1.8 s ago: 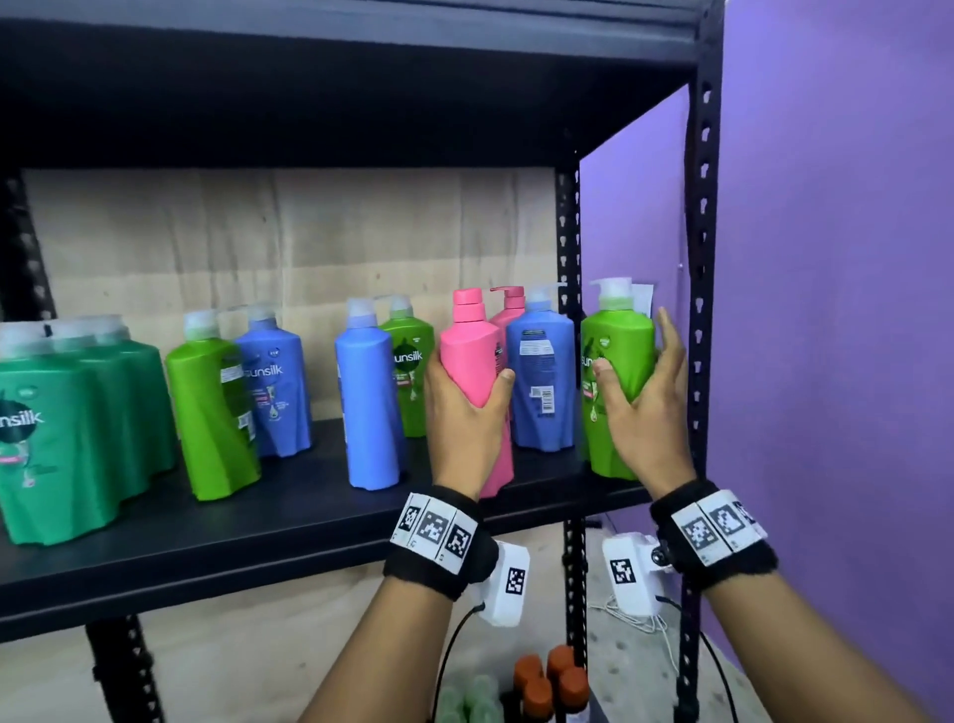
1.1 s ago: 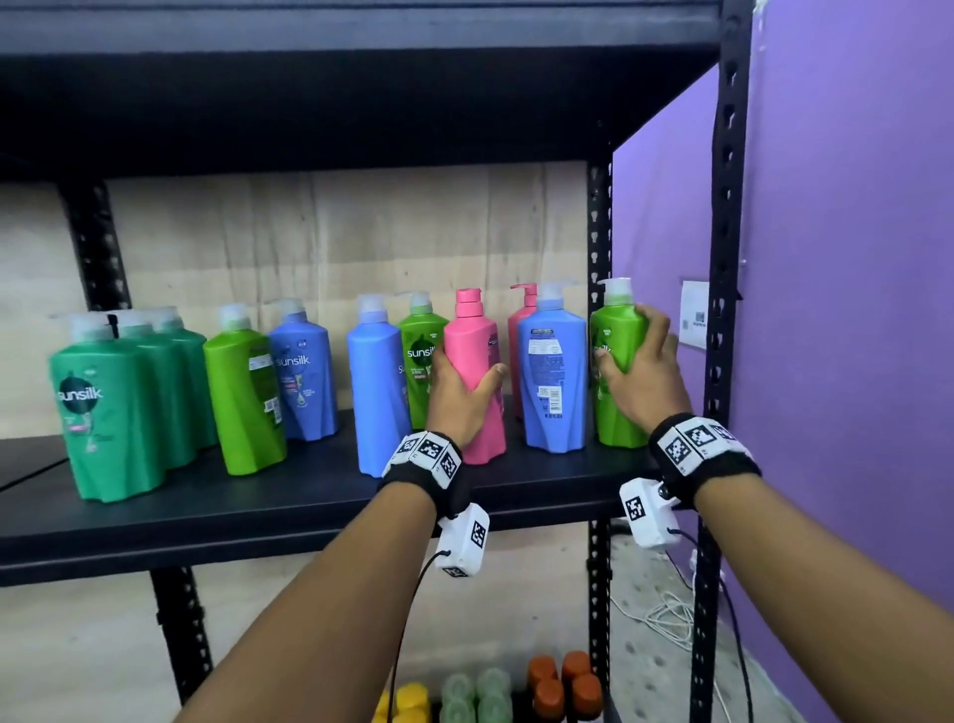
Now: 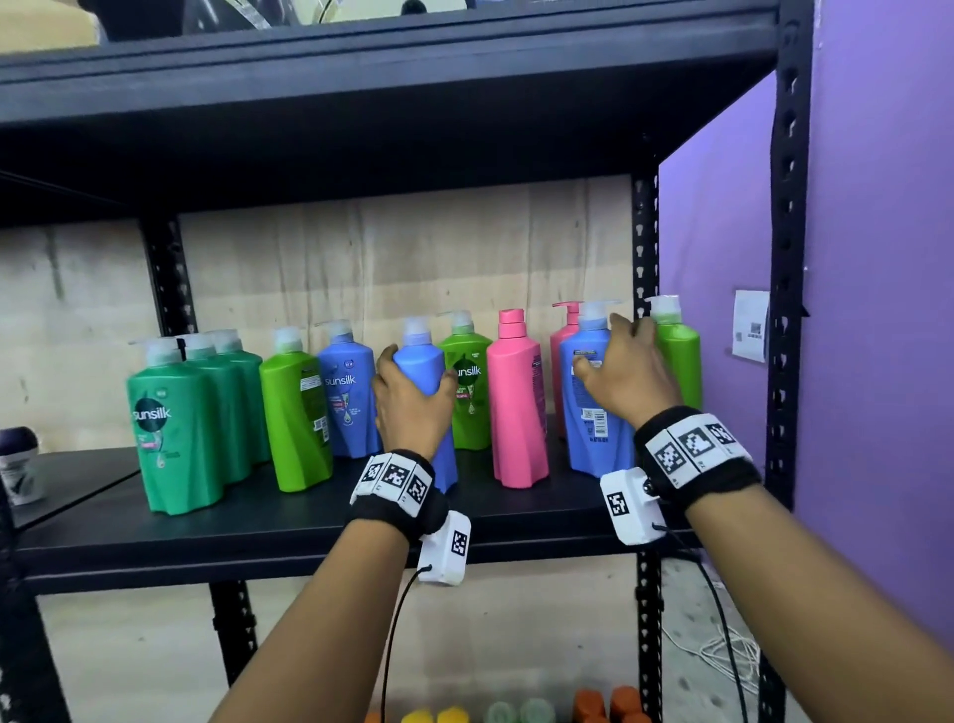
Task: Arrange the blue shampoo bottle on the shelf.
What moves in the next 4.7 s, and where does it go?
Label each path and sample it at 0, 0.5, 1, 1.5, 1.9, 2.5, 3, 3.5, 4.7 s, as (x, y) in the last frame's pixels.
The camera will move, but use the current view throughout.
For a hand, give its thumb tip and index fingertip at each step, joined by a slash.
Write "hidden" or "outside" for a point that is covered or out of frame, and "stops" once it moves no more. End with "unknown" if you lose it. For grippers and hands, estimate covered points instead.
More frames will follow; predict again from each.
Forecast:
blue shampoo bottle: (425, 408) (423, 410) (425, 411) (396, 429) (325, 439) (226, 452) (220, 439) stops
blue shampoo bottle: (598, 394) (597, 397) (605, 405) (583, 418) (487, 413) (363, 434) (360, 413) (358, 408) (321, 408)
left hand: (451, 371)/(394, 350) (451, 374)/(395, 351) (452, 375)/(409, 361) (419, 380)/(384, 365) (343, 388)/(306, 372) (249, 398)/(206, 384) (245, 394)/(208, 381) (242, 396)/(203, 379) (237, 396)/(194, 379)
right hand: (581, 358)/(612, 329) (573, 396)/(611, 328) (573, 395)/(624, 342) (554, 393)/(606, 345) (471, 378)/(521, 332) (352, 392)/(391, 352) (337, 386)/(382, 354) (346, 385)/(383, 356) (263, 381)/(322, 354)

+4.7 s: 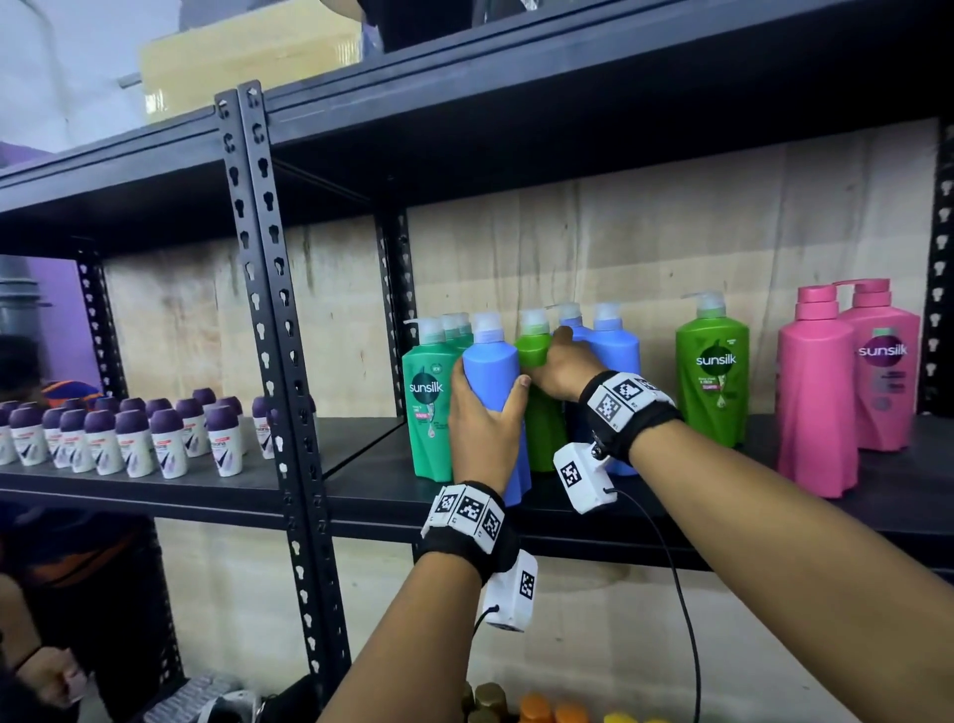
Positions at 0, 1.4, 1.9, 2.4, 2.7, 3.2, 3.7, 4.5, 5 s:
blue shampoo bottle: (495, 414) (509, 409) (516, 409) (521, 403) stops
blue shampoo bottle: (614, 380) (614, 380) (614, 380) (614, 380) (608, 393) (594, 397) (591, 402) (586, 406) (590, 409)
lime green shampoo bottle: (540, 394) (690, 407) (699, 401) (690, 392) stops
left hand: (521, 375)/(474, 357) (535, 373)/(485, 356) (544, 376)/(494, 357) (554, 411)/(493, 372) (532, 400)/(497, 371) (519, 399)/(497, 374) (541, 403)/(505, 388) (557, 426)/(505, 408) (549, 417)/(504, 409)
right hand: (518, 362)/(564, 337) (681, 372)/(716, 326) (690, 384)/(729, 325) (605, 398)/(631, 362) (589, 385)/(622, 358) (579, 399)/(621, 376) (579, 408)/(613, 390) (587, 413)/(608, 404) (577, 432)/(625, 397)

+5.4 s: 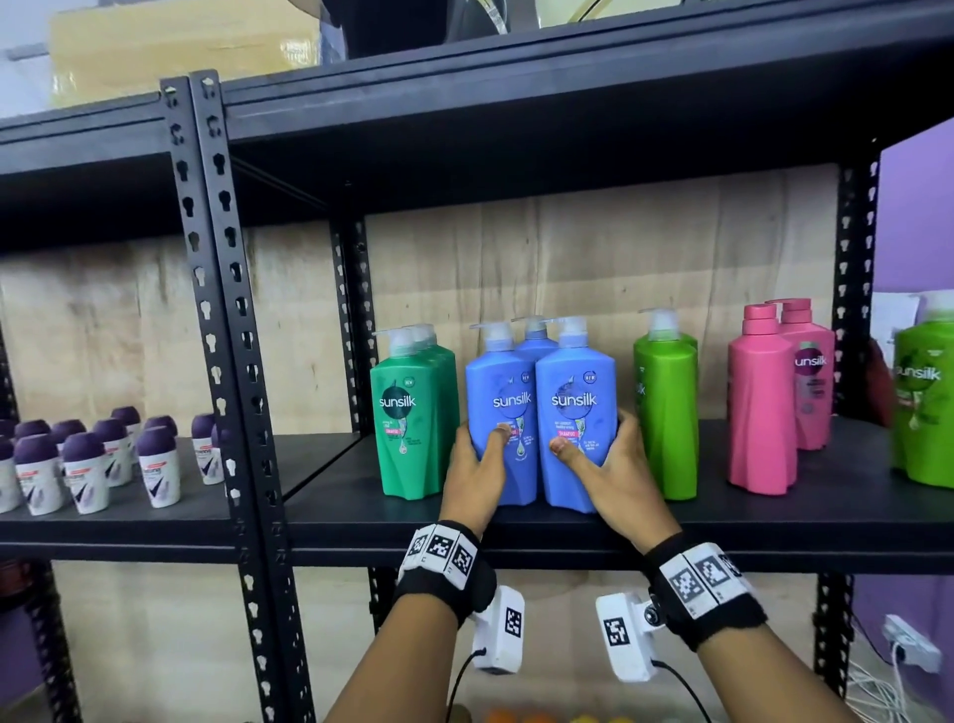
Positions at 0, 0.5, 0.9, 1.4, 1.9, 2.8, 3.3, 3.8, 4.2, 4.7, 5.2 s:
blue shampoo bottle: (577, 420) (579, 419) (577, 421) (577, 421) (579, 420) (578, 419) (552, 407) (546, 405) stops
left hand: (507, 429)/(500, 426) (487, 424)/(489, 415) (494, 422)/(488, 415) (515, 423)/(485, 414) (517, 424)/(485, 415) (530, 431)/(479, 420) (520, 433)/(479, 426) (522, 432)/(481, 425) (522, 432)/(481, 425) (522, 432)/(482, 425) (530, 431)/(488, 420)
right hand: (555, 444)/(596, 413) (563, 439)/(604, 400) (575, 419)/(602, 391) (559, 322)/(555, 325) (560, 322)/(549, 323) (561, 423)/(590, 373) (527, 410)/(555, 380) (524, 408)/(544, 388) (524, 407)/(545, 387) (532, 403)/(538, 389) (546, 402)/(554, 392)

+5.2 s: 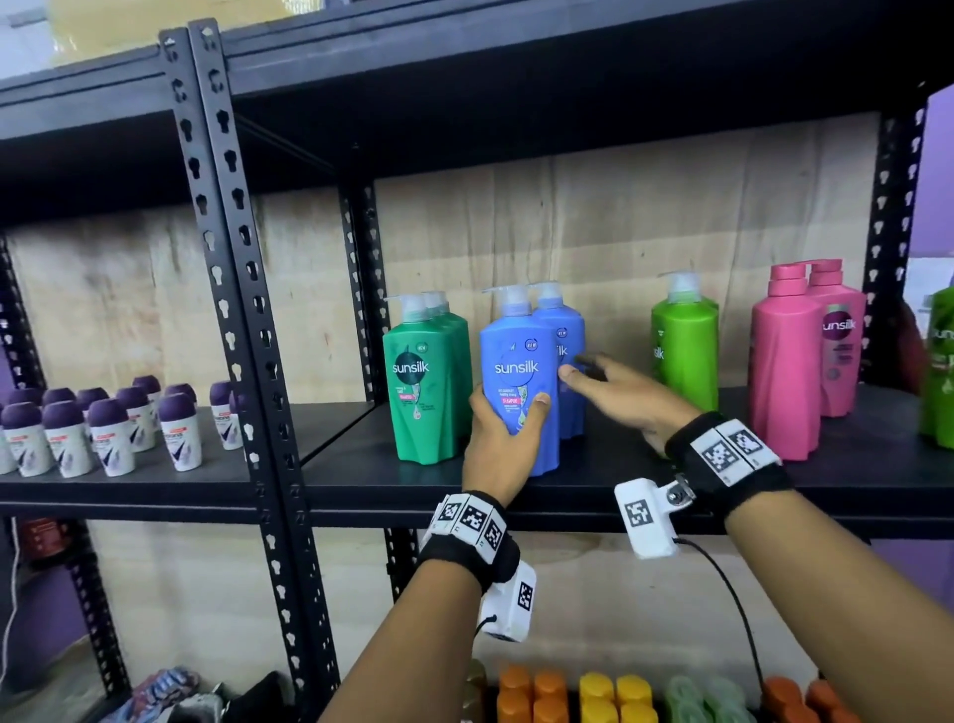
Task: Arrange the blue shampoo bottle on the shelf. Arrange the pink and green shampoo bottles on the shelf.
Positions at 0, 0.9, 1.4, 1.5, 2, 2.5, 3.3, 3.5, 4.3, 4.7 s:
pink shampoo bottle: (786, 368) (786, 368) (786, 368) (786, 368) (786, 368) (786, 368) (786, 368) (788, 367) (797, 367) (868, 367)
lime green shampoo bottle: (939, 362) (939, 362) (939, 362) (939, 362) (939, 362) (939, 362) (939, 362) (939, 362) outside outside
blue shampoo bottle: (519, 388) (551, 378) stops
left hand: (545, 396)/(502, 387) (547, 420)/(524, 397) (546, 420)/(526, 411) (547, 420)/(527, 413) (538, 434)/(523, 444) (616, 417)/(598, 433) (830, 338)/(765, 283) (847, 317)/(762, 277) (845, 314)/(785, 317) (921, 311)/(847, 312)
right hand: (561, 368)/(569, 359) (566, 440)/(582, 415) (570, 440)/(588, 422) (571, 439)/(589, 421) (577, 437)/(593, 418) (673, 432)/(676, 436) outside outside outside outside

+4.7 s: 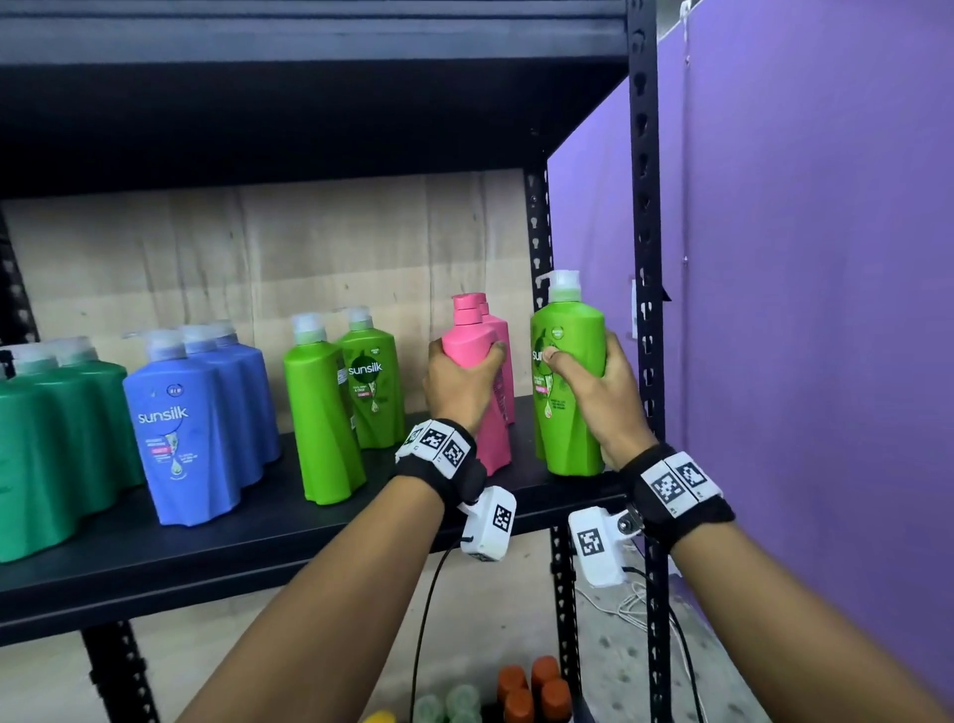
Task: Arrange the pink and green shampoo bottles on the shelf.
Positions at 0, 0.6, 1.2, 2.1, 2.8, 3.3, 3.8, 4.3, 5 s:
pink shampoo bottle: (475, 389) (496, 382) stops
lime green shampoo bottle: (569, 380) (575, 383) (542, 387) (409, 418) (397, 407) (393, 406) (394, 405) (399, 403) (402, 405)
lime green shampoo bottle: (324, 414) (324, 414) (324, 414) (323, 415) (304, 417) stops
left hand: (499, 340)/(462, 341) (525, 339)/(488, 334) (457, 375)/(447, 385) (323, 382)/(298, 385) (341, 429)/(272, 421) (331, 429)/(276, 418) (337, 433)/(273, 420) (299, 415)/(259, 402) (245, 319)/(268, 330)
right hand: (544, 351)/(564, 335) (548, 347)/(578, 326) (514, 351)/(541, 329) (367, 385)/(393, 358) (392, 386)/(412, 373) (392, 393)/(404, 382) (368, 406)/(405, 383) (361, 419)/(403, 385) (362, 406)/(398, 391)

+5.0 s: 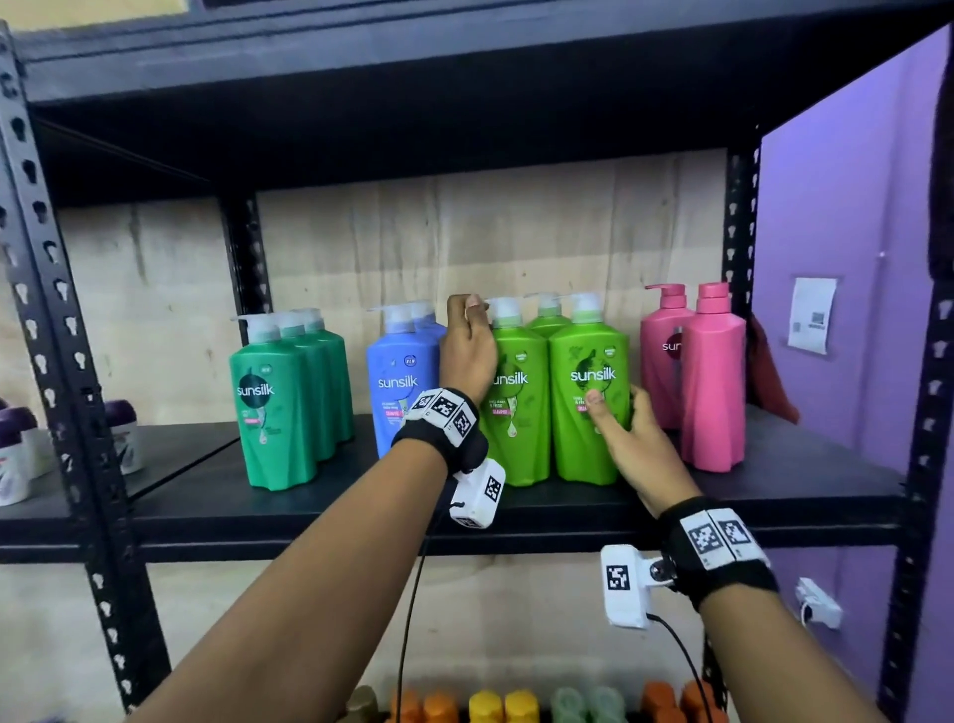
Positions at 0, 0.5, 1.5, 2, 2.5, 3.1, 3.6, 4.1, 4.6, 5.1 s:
lime green shampoo bottle: (513, 397) (513, 397) (511, 398) (518, 394) (541, 385) (544, 381) stops
left hand: (472, 299)/(486, 311) (472, 302)/(483, 319) (514, 365)/(482, 333) (526, 376)/(489, 337) (555, 371)/(510, 340) (565, 385)/(558, 378) (563, 376)/(564, 376) (563, 372)/(564, 376) (566, 378)/(563, 380) (561, 372)/(552, 384)

